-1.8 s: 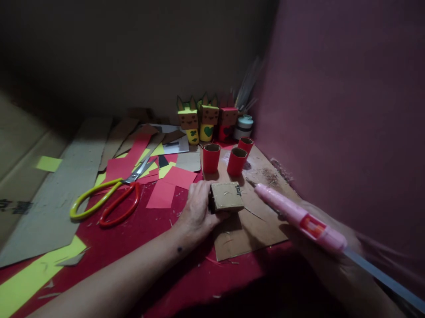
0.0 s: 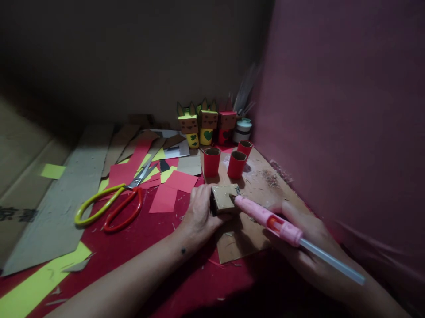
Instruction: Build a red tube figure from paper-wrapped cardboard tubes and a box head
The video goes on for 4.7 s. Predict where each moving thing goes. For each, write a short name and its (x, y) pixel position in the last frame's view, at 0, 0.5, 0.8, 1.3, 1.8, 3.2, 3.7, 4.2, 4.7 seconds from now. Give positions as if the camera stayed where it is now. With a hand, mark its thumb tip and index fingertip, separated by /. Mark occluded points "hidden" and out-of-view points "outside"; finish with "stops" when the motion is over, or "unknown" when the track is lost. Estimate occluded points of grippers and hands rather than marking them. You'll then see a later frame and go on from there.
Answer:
pink hot glue gun: (271, 222) (273, 185) (273, 180) (272, 183) (280, 187) stops
red paper rectangle: (181, 182) (181, 182) (181, 182) (181, 182) (185, 183) (231, 184) (230, 191) (229, 193) (227, 195)
left hand: (231, 212)/(223, 193) (225, 213)/(221, 187) (227, 213)/(219, 184) (191, 190)/(188, 175) (179, 190)/(179, 178) (211, 189)/(207, 184) (218, 196)/(213, 192) (217, 198)/(211, 194) (219, 201)/(210, 192)
right hand: (268, 224)/(266, 225) (278, 195)/(277, 187) (276, 188)/(277, 181) (280, 187)/(274, 179) (241, 218)/(228, 175) (239, 187)/(236, 179) (238, 190)/(233, 183) (238, 193)/(232, 185) (237, 195)/(231, 187)

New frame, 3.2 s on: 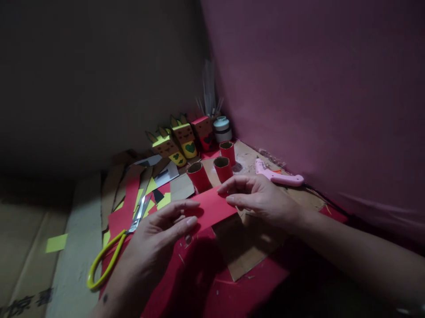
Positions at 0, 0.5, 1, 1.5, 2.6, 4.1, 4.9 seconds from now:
red paper rectangle: (211, 208) (216, 211) (218, 213) (217, 215) (226, 210) (217, 210) (207, 222)
left hand: (199, 215)/(196, 208) (210, 218)/(206, 212) (210, 219)/(206, 214) (213, 222)/(206, 211) (222, 224)/(224, 208) (215, 236)/(223, 221) (201, 245)/(205, 226)
right hand: (226, 202)/(220, 196) (229, 202)/(222, 196) (231, 204)/(222, 198) (232, 206)/(223, 199) (232, 221)/(217, 187) (237, 224)/(219, 211) (227, 249)/(209, 209)

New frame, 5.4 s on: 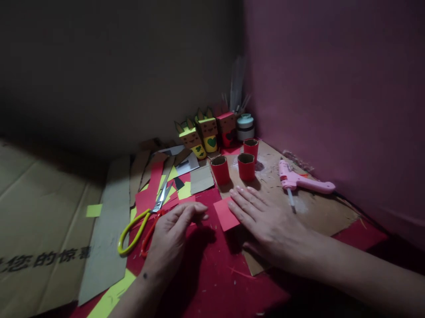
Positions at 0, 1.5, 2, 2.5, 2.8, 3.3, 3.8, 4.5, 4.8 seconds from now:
small cardboard box head: hidden hidden hidden hidden hidden hidden hidden (246, 213) (237, 211)
red paper rectangle: (228, 213) (239, 207) (244, 210) (242, 207) (244, 206) (243, 206) (240, 207) (227, 188) (214, 187)
left hand: (197, 204)/(206, 210) (232, 225)/(226, 207) (260, 239)/(243, 207) (248, 228)/(240, 199) (257, 237)/(248, 206) (256, 237)/(255, 209) (257, 240)/(237, 203) (239, 235)/(220, 185) (237, 237)/(198, 178)
right hand: (244, 234)/(228, 204) (265, 227)/(249, 190) (254, 223)/(240, 195) (254, 226)/(237, 195) (253, 216)/(238, 195) (259, 213)/(241, 192) (248, 241)/(237, 192) (256, 211)/(234, 202) (245, 199)/(232, 199)

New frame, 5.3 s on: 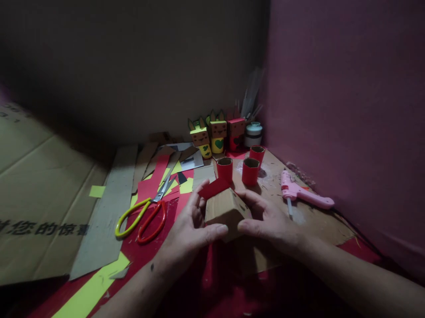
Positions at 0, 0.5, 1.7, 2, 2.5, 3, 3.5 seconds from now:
small cardboard box head: (226, 213) (223, 212) (229, 201) (225, 202) (208, 195) (216, 199) (229, 205)
red paper rectangle: (214, 187) (210, 186) (218, 175) (216, 178) (214, 179) (212, 179) (221, 185)
left hand: (229, 224)/(209, 178) (221, 225)/(208, 181) (210, 214)/(206, 184) (216, 214)/(212, 189) (196, 191)/(206, 187) (205, 199)/(208, 188) (220, 223)/(219, 199)
right hand: (235, 228)/(227, 199) (229, 219)/(220, 190) (238, 211)/(228, 181) (233, 220)/(226, 183) (247, 181)/(225, 181) (238, 195)/(221, 185) (230, 227)/(222, 192)

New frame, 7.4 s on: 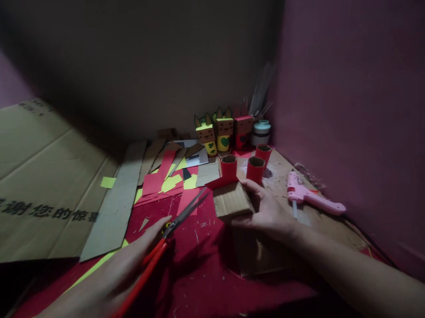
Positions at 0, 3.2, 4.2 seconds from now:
red paper rectangle: (221, 182) (242, 203) (238, 215)
right hand: (230, 225)/(228, 188) (250, 220)/(247, 186) (240, 230)/(236, 187)

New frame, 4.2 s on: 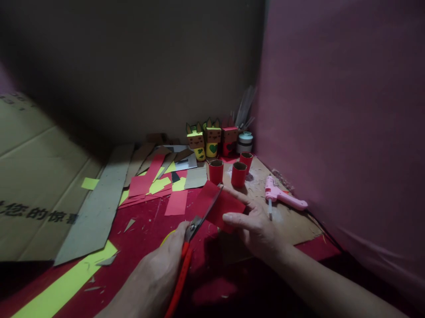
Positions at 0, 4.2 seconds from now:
right hand: (224, 219)/(222, 186) (228, 209)/(224, 185)

